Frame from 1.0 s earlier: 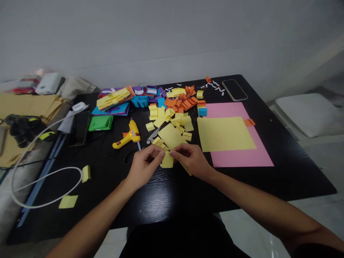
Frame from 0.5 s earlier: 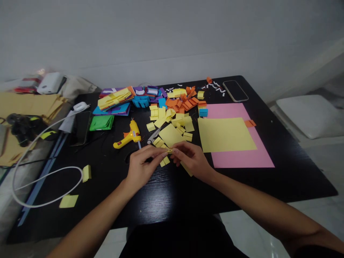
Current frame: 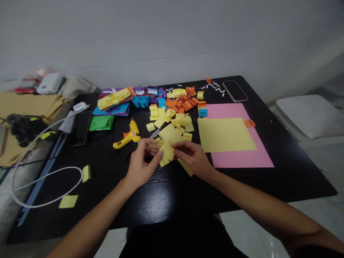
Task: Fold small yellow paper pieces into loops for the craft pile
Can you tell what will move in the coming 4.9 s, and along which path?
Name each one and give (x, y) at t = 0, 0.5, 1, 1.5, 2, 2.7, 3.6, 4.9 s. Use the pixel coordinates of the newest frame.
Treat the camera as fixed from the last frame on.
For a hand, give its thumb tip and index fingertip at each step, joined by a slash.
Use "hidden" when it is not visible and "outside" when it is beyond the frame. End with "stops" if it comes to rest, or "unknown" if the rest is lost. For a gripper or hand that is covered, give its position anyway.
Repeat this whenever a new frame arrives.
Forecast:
small yellow paper piece: (167, 152) (167, 150) (165, 152) (167, 154) (164, 156) (164, 158) (164, 157) (162, 156)
left hand: (162, 152)/(160, 144) (164, 153)/(164, 145) (167, 155)/(169, 152) (165, 158)/(168, 152) (163, 156)/(166, 153) (164, 159)/(166, 155) (164, 158)/(168, 155) (165, 153)/(166, 151)
right hand: (172, 152)/(171, 148) (171, 154)/(170, 143) (170, 157)/(167, 146) (170, 155)/(169, 148) (170, 153)/(167, 150) (169, 156)/(170, 155) (169, 156)/(168, 156) (168, 160)/(168, 154)

